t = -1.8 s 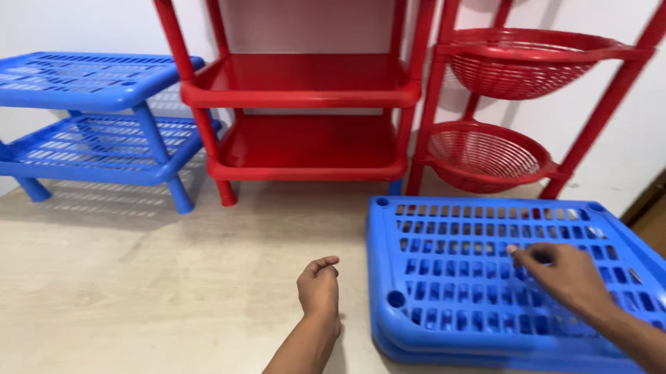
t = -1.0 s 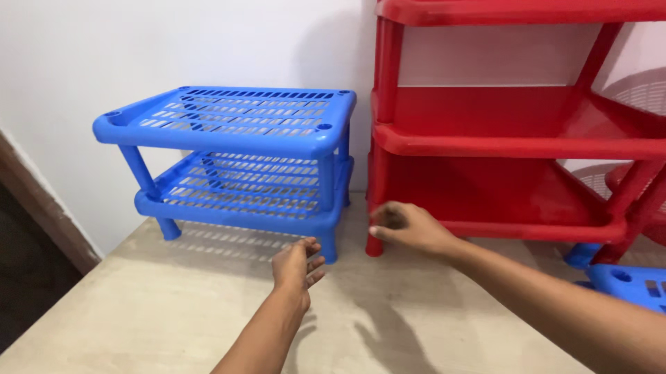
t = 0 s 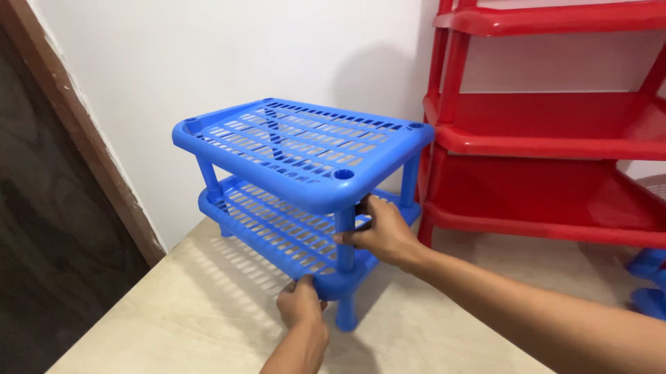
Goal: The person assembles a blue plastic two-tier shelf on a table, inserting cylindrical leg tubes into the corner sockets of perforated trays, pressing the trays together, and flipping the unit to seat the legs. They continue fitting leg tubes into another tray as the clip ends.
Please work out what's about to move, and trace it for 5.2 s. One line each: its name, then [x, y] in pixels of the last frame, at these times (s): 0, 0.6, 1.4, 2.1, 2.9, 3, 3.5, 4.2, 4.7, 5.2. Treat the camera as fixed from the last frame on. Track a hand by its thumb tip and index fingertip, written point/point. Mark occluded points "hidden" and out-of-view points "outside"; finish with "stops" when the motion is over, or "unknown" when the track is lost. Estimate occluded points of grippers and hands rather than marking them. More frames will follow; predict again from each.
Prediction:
blue perforated tray with long legs: [302, 143] [343, 177] [350, 185] [355, 186] [357, 186] [353, 184] stops
blue perforated tray with short feet: [297, 226] [333, 284] [339, 282] [348, 287] [350, 287] [345, 285] [348, 285] [349, 284] [345, 288] [348, 283]
blue leg tube: [208, 175] [223, 207] [225, 214] [230, 216] [234, 217] [230, 217] stops
left hand: [307, 271]/[308, 278] [358, 345]/[350, 343] [442, 371]/[410, 315] outside/[404, 307] outside/[410, 316] [430, 367]/[399, 317] [431, 371]/[413, 333] outside/[413, 352] [430, 367]/[407, 321] [426, 367]/[412, 341]
right hand: [335, 238]/[342, 202] [409, 321]/[410, 268] [396, 290]/[403, 288] [398, 327]/[399, 325] [391, 327]/[395, 319] [391, 335]/[407, 321] [390, 302]/[396, 320] [385, 319]/[394, 333] [380, 335]/[403, 319] [387, 313]/[400, 315]

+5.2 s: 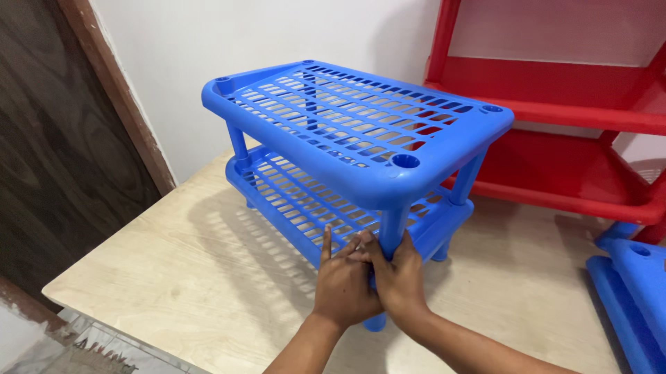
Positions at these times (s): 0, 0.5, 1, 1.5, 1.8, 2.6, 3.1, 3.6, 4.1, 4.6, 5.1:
blue perforated tray with long legs: [354, 119] [360, 106] [357, 112] [354, 113] [338, 117] [346, 107] [344, 109] [347, 103] [346, 102] [341, 100] [296, 96]
blue perforated tray with short feet: [338, 208] [341, 199] [341, 200] [338, 208] [344, 222] [339, 208] [337, 211] [336, 208] [337, 200] [332, 200] [310, 190]
left hand: [395, 280]/[387, 261] [403, 290]/[384, 262] [399, 284]/[358, 223] [337, 255]/[313, 251] [279, 249]/[272, 243] [261, 216]/[236, 218] [401, 263]/[381, 214] [416, 275]/[387, 216] [411, 272]/[373, 209] [329, 223]/[324, 228] [244, 216]/[244, 213]
right hand: [368, 234]/[380, 240] [377, 220]/[379, 243] [437, 214]/[412, 222] [466, 177]/[471, 161] [448, 208]/[450, 188] [408, 228]/[416, 212] [385, 205]/[395, 212] [392, 188]/[396, 212] [392, 189]/[386, 210] [428, 225]/[418, 219] [434, 187]/[424, 195]

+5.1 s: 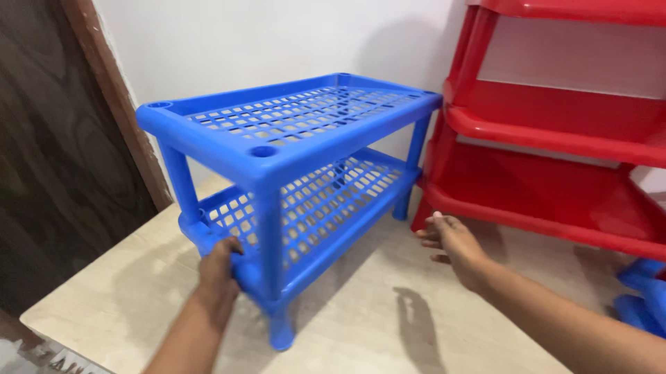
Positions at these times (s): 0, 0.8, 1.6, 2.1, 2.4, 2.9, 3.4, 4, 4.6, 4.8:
blue perforated tray with long legs: [297, 114] [284, 117] [282, 143] [300, 151] [299, 147] [302, 147] [298, 145] [300, 143] [294, 137] [293, 139]
blue perforated tray with short feet: [307, 213] [285, 203] [295, 250] [308, 254] [313, 250] [311, 248] [309, 249] [308, 246] stops
blue leg tube: hidden [366, 159] [415, 231] [429, 238] [431, 232] [433, 230] [428, 230] [429, 218] [432, 202] [430, 205]
left hand: [236, 241]/[236, 237] [142, 191]/[144, 191] [446, 313]/[406, 254] [454, 346]/[425, 260] [454, 341]/[430, 270] [447, 347]/[418, 277] [442, 338]/[423, 266] [447, 344]/[422, 261] [442, 337]/[418, 260] [447, 338]/[420, 259]
right hand: [439, 216]/[429, 223] [417, 185]/[422, 176] [429, 265]/[440, 250] [423, 253]/[434, 270] [429, 246]/[433, 268] [432, 270]/[430, 270] [429, 248]/[427, 271] [427, 248]/[436, 274] [432, 241]/[449, 269] [431, 248]/[443, 273]

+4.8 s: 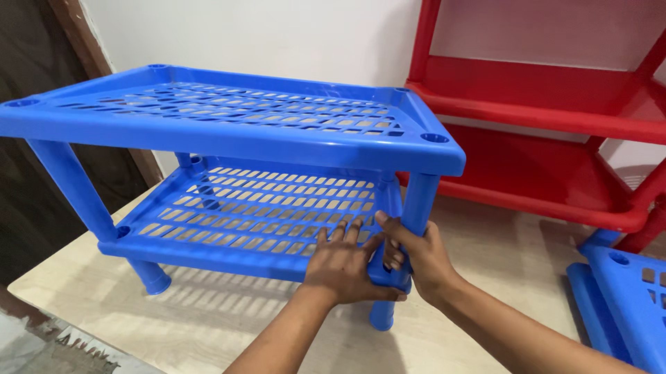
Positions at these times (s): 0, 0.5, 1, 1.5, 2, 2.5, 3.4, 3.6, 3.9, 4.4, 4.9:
blue perforated tray with long legs: [250, 112] [244, 113] [243, 118] [265, 115] [292, 104] [300, 100] [304, 98] [303, 98] [301, 97] [308, 87] [308, 95]
blue perforated tray with short feet: [265, 216] [264, 218] [255, 225] [307, 242] [281, 221] [281, 212] [291, 205] [291, 203] [289, 201] [288, 190] [275, 191]
blue leg tube: [386, 177] [385, 178] [395, 181] [405, 184] [387, 216] [378, 229] [371, 211] [371, 209] [369, 205] [389, 194] [388, 211]
left hand: [402, 306]/[383, 233] [315, 260]/[261, 262] [275, 256]/[246, 257] [240, 229]/[248, 217] [240, 184]/[257, 200] [217, 160]/[221, 184] [365, 271]/[344, 215] [365, 270]/[345, 224] [360, 271]/[345, 226] [333, 265]/[327, 226] [274, 142]/[302, 141]
right hand: [383, 217]/[396, 242] [409, 236]/[403, 234] [398, 234]/[399, 237] [379, 199]/[381, 195] [346, 230]/[356, 218] [403, 208]/[369, 218] [339, 211]/[345, 226] [341, 200]/[343, 218] [335, 195]/[340, 215] [353, 180]/[366, 203] [348, 202]/[364, 221]

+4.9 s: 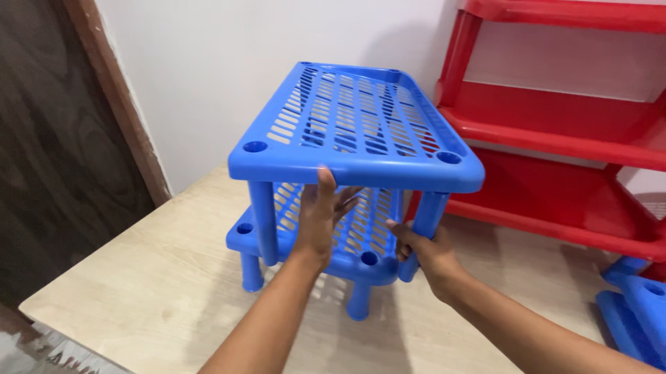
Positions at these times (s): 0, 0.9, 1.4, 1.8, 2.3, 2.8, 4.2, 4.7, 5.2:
blue perforated tray with long legs: [352, 119] [327, 111] [327, 60] [341, 60] [337, 40] [323, 49] [484, 230] [456, 347] outside
blue perforated tray with short feet: [328, 223] [328, 223] [328, 223] [328, 223] [326, 195] [305, 180] [311, 177] stops
blue leg tube: [423, 231] [408, 210] [404, 184] [421, 178] [404, 166] [388, 171] hidden outside outside
left hand: [330, 170]/[346, 165] [304, 147]/[323, 141] [307, 115]/[327, 102] [329, 124]/[341, 108] [374, 275]/[378, 240] [317, 235]/[323, 217] [313, 215]/[360, 218] [351, 327]/[401, 319] [372, 353]/[406, 346]
right hand: [389, 223]/[405, 242] [380, 209]/[389, 212] [497, 107]/[410, 134] [464, 100]/[443, 100] [452, 90]/[430, 87] [437, 99]/[418, 95] outside outside outside

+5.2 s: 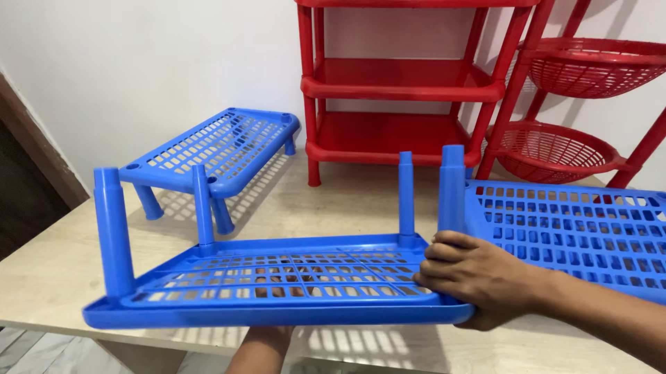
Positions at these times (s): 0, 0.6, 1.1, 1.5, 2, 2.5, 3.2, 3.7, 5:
blue perforated tray with long legs: [291, 280] [292, 275] [297, 274] [286, 271] [282, 256] [279, 255] [288, 251] [291, 252] [303, 261]
blue leg tube: [452, 197] [425, 213] [429, 225] [430, 228] [437, 231] [434, 232] [435, 230] [438, 235] [505, 237]
left hand: [266, 259]/[297, 254] [380, 335]/[382, 337] [356, 313]/[350, 283] [370, 311]/[363, 261] [368, 310]/[362, 266] [368, 308]/[362, 265] [366, 306]/[363, 264] [365, 306]/[363, 266] [375, 305]/[367, 263]
right hand: [456, 317]/[418, 281] [425, 285]/[391, 256] [415, 276]/[394, 257] [406, 265]/[406, 262] [411, 266]/[410, 262] [408, 267]/[411, 256] [408, 265]/[415, 261] [421, 272]/[426, 270] [488, 214]/[498, 211]

